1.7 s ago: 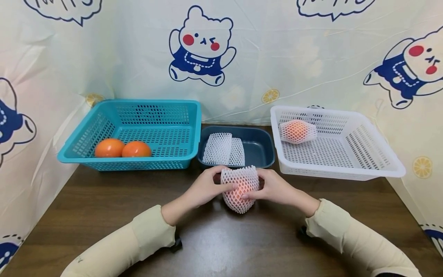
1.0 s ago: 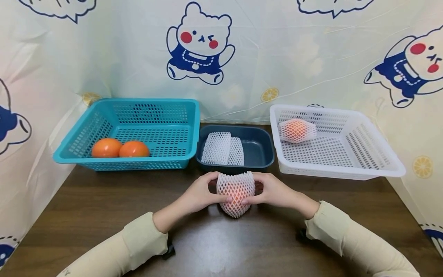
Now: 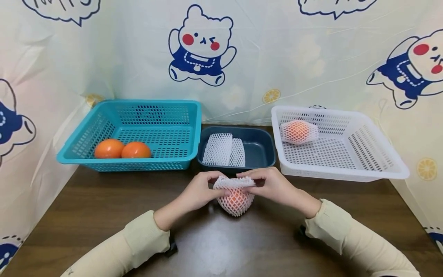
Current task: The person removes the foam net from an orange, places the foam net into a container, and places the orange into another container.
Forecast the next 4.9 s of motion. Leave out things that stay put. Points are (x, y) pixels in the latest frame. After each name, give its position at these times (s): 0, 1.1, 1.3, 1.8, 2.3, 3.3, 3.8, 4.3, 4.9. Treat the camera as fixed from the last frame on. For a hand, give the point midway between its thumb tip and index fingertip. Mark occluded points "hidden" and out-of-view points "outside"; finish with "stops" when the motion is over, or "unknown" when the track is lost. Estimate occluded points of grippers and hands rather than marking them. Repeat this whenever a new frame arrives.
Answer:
white foam net: (235, 193) (234, 189) (234, 188) (235, 185) (236, 181) (236, 176) (236, 166) (242, 154) (243, 147)
right hand: (235, 186) (231, 190) (232, 191) (232, 192) (231, 188) (231, 181) (234, 169) (238, 155) (240, 144)

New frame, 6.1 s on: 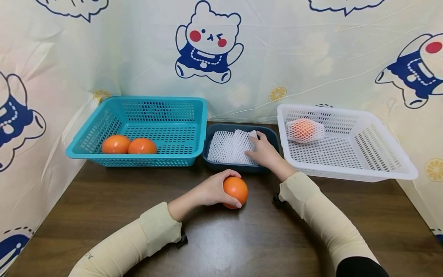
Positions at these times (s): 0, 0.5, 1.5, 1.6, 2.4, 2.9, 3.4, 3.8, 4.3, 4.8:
orange: (235, 192) (236, 192) (235, 194) (233, 192) (213, 172) (192, 159) (179, 144) (172, 137) (169, 134) (170, 140)
left hand: (234, 190) (234, 190) (235, 189) (234, 187) (214, 166) (192, 149) (179, 134) (170, 127) (166, 125) (170, 136)
right hand: (241, 143) (241, 145) (239, 145) (239, 145) (226, 142) (213, 142) (204, 140) (200, 140) (196, 140) (196, 140)

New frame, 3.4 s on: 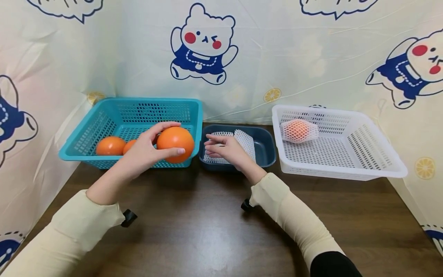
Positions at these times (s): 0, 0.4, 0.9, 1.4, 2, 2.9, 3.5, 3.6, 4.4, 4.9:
orange: (175, 145) (168, 137) (165, 134) (166, 141) (169, 147) stops
left hand: (174, 135) (165, 128) (162, 126) (166, 137) (164, 145) (165, 145) (168, 139) (168, 137) (169, 130) (178, 131)
right hand: (200, 141) (196, 141) (192, 141) (192, 141) (192, 141) (191, 141) (193, 142) (193, 143) (199, 149) (215, 147)

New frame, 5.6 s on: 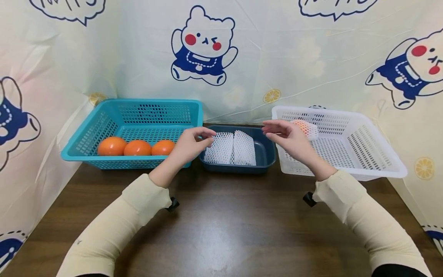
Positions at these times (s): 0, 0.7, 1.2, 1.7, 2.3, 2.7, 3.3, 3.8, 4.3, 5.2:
orange: (299, 129) (299, 129) (299, 129) (298, 132) (300, 135) (302, 138) (304, 140) (306, 141) (307, 140) (306, 137)
white foam net: (304, 129) (304, 129) (304, 129) (295, 132) (297, 135) (298, 137) (300, 140) (301, 141) (303, 140) (303, 137)
left hand: (208, 137) (240, 141) (261, 140) (276, 145) (276, 145) (276, 145) (275, 145) (274, 145) (274, 147) (273, 150)
right hand: (258, 129) (287, 123) (296, 124) (292, 132) (296, 134) (294, 136) (297, 140) (299, 140) (300, 141) (299, 137)

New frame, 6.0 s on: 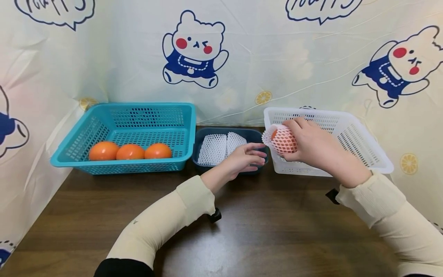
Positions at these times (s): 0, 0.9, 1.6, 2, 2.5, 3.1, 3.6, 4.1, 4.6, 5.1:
orange: (284, 140) (263, 155) (250, 170) (241, 179) (234, 186) (231, 189) (231, 191) (232, 194) (233, 195) (232, 199)
white foam net: (282, 141) (263, 157) (248, 173) (240, 182) (233, 189) (231, 192) stops
left hand: (258, 152) (235, 163) (222, 170) (221, 172) (223, 177) (223, 183) (222, 183) (222, 186) (221, 184) (221, 178)
right hand: (277, 140) (253, 155) (241, 170) (233, 177) (227, 185) (224, 187) (226, 186) (227, 188) (229, 186) (225, 188)

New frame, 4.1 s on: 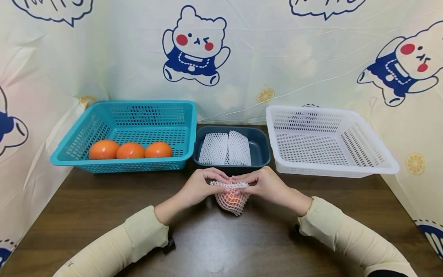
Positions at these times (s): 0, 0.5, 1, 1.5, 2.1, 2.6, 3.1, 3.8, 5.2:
orange: (233, 194) (234, 196) (233, 199) (235, 198) (232, 195) (231, 191) (233, 196) (235, 202) (237, 203)
white foam net: (232, 195) (234, 195) (232, 195) (233, 195) (230, 191) (229, 185) (229, 182) (230, 180) (242, 151)
left hand: (223, 186) (222, 184) (222, 178) (224, 185) (219, 180) (218, 175) (223, 187) (232, 197) (231, 201)
right hand: (228, 188) (230, 186) (226, 188) (229, 184) (229, 191) (229, 184) (229, 179) (228, 177) (239, 143)

